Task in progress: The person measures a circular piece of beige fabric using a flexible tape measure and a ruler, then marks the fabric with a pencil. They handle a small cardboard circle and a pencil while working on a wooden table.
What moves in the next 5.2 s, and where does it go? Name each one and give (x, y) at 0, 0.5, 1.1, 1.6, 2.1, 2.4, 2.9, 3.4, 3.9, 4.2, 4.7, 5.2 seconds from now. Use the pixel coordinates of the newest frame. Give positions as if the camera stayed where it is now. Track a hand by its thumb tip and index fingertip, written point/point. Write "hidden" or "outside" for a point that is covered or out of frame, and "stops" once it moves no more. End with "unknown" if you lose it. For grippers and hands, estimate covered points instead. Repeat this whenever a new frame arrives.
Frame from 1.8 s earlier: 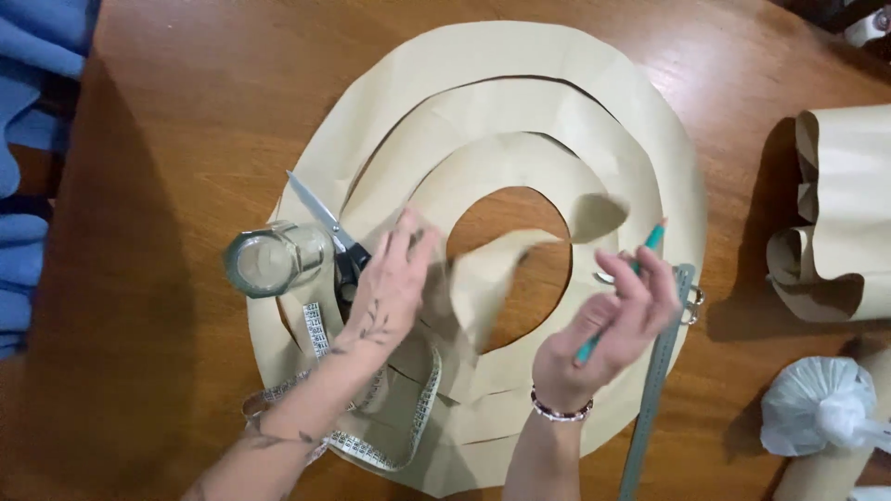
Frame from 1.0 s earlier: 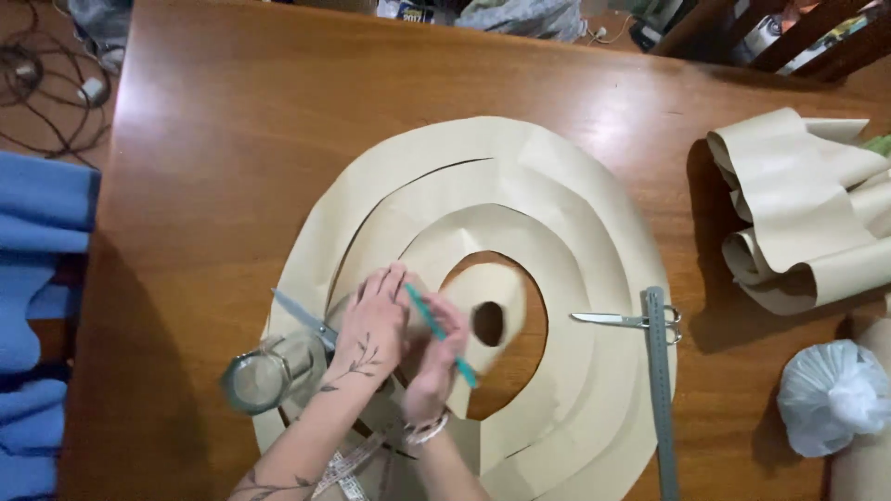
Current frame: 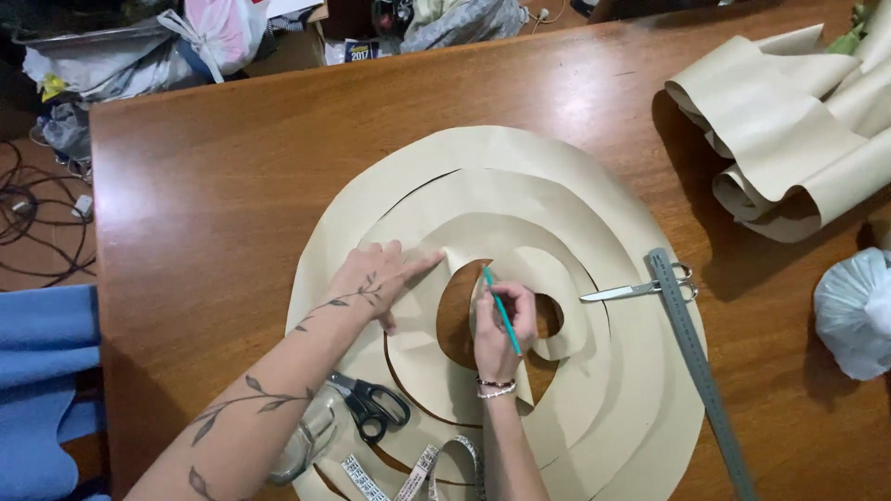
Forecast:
teal pencil: (501, 312) (494, 305) (486, 303) (477, 306) (470, 312) (466, 315) (455, 327) (450, 333) (448, 343) (447, 346) (450, 356) (452, 367)
left hand: (389, 332)/(438, 253) (382, 337)/(452, 245) (382, 330)/(455, 243) (383, 331)/(454, 243) (385, 328)/(453, 241) (387, 328)/(455, 240) stops
right hand: (489, 290)/(494, 291) (479, 287)/(484, 290) (474, 285)/(478, 289) (464, 292)/(468, 293) (452, 301)/(455, 300) (443, 308)/(446, 309) (434, 321)/(436, 323) (432, 328)/(434, 328) (426, 340)/(430, 340) (422, 351)/(428, 350) (423, 364)/(429, 361) (431, 380)/(435, 372)

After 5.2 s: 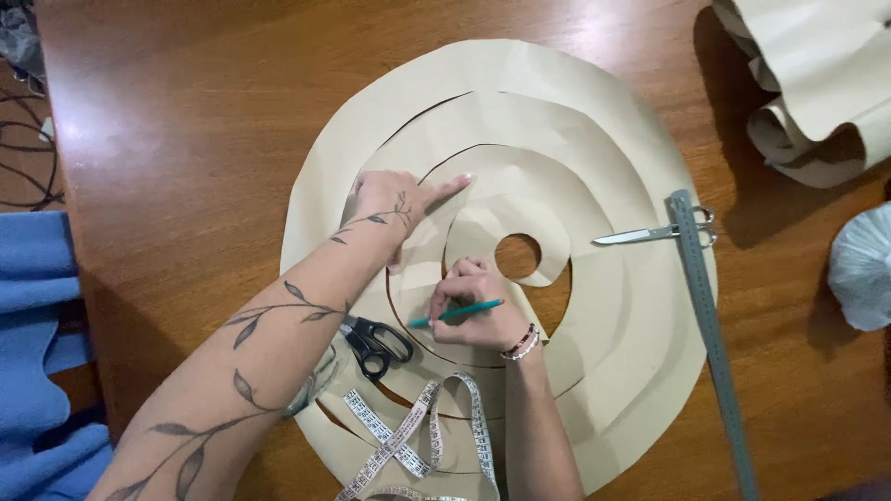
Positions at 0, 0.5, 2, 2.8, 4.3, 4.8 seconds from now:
teal pencil: (457, 312) (650, 342) (500, 312) (601, 299) (658, 419) (627, 486)
small beige paper circle with center hole: (514, 255) (514, 255) (505, 271) (534, 262) (498, 271) (498, 271)
left hand: (391, 266)/(466, 182) (442, 244)/(454, 201) (457, 362)/(443, 333) (495, 384)/(458, 347) outside/(376, 487) (522, 482)/(417, 445)
right hand: (434, 324)/(438, 316) (626, 324)/(612, 305) (466, 354)/(472, 310) (588, 285)/(593, 252) (658, 460)/(649, 435) outside

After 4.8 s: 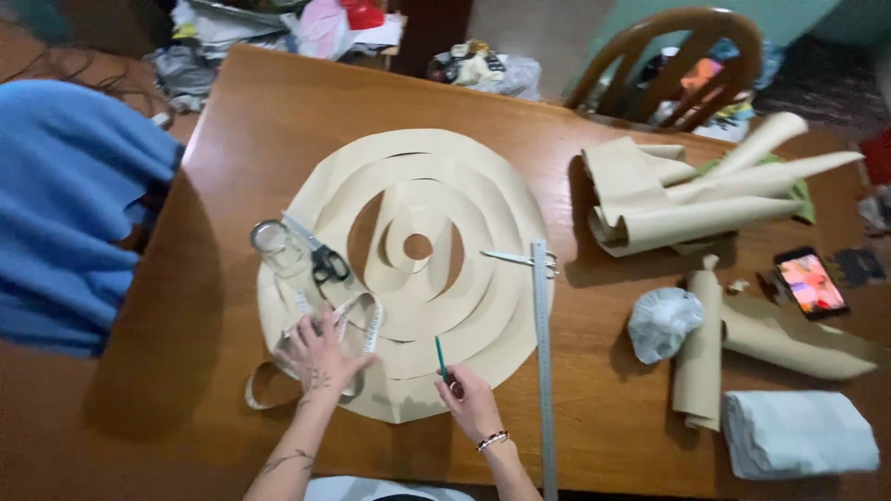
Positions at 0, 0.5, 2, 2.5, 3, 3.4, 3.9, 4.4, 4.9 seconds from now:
teal pencil: (441, 362) (469, 379) (572, 336) (446, 384) (409, 422) (372, 425) (346, 414) (316, 387) (329, 400)
white flexible tape measure: (327, 337) (334, 333) (590, 354) stops
left hand: (381, 359)/(327, 304) (340, 345)/(330, 343) (419, 421)/(419, 384) (462, 438)/(448, 362) (397, 425)/(399, 418) (232, 387)/(336, 362) (315, 418)/(340, 397) (267, 395)/(278, 384) (280, 401)/(288, 394)
right hand: (438, 383)/(439, 378) (465, 396)/(464, 392) (561, 335)/(560, 344) (443, 396)/(438, 370) (430, 419)/(432, 411) (405, 405)/(421, 382) (359, 408)/(372, 395) (361, 386)/(367, 381) (350, 395)/(365, 385)

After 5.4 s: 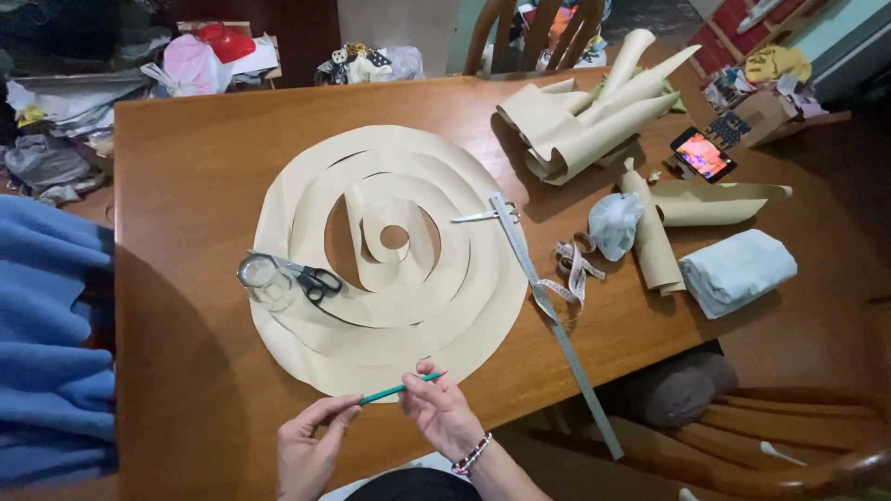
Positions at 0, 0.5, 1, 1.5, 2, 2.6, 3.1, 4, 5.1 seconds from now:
teal pencil: (401, 388) (399, 395) (399, 388) (402, 388) (407, 397) (426, 348) (533, 277) (550, 238) (550, 238)
long metal ruler: (555, 323) (555, 323) (555, 323) (555, 323) (555, 323) (555, 323) (555, 323) (540, 277) (384, 237)
left hand: (356, 409)/(361, 399) (354, 415)/(359, 405) (357, 412)/(357, 399) (360, 418)/(361, 405) (358, 417)/(361, 406) (313, 314)/(278, 287) (411, 360)/(407, 378) (451, 313)/(451, 311) (380, 254)/(360, 250)
right hand: (408, 381)/(421, 372) (409, 385)/(424, 381) (408, 380)/(421, 377) (411, 381)/(421, 365) (388, 396)/(375, 397) (428, 362)/(423, 356) (535, 291)/(531, 284) (528, 275)/(535, 262) (373, 247)/(368, 225)

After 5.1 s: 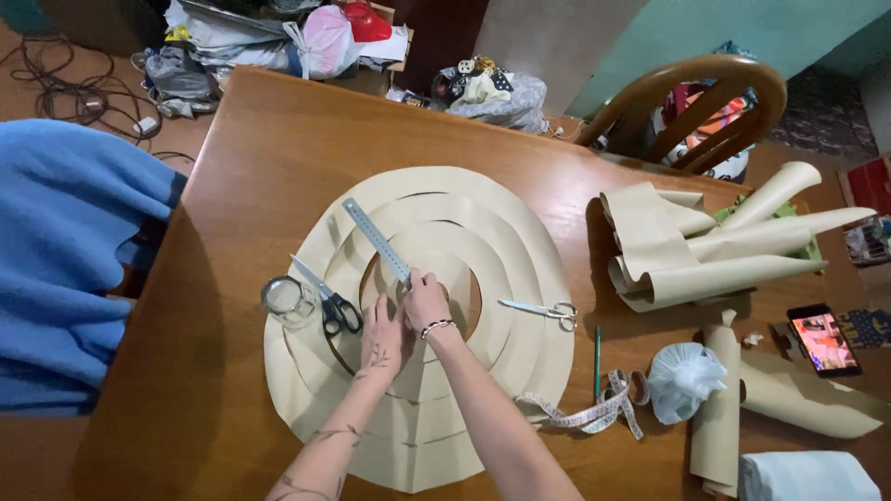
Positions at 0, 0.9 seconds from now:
left hand: (408, 317)/(391, 302) (383, 366)/(380, 341)
right hand: (407, 298)/(412, 272) (464, 355)/(467, 339)

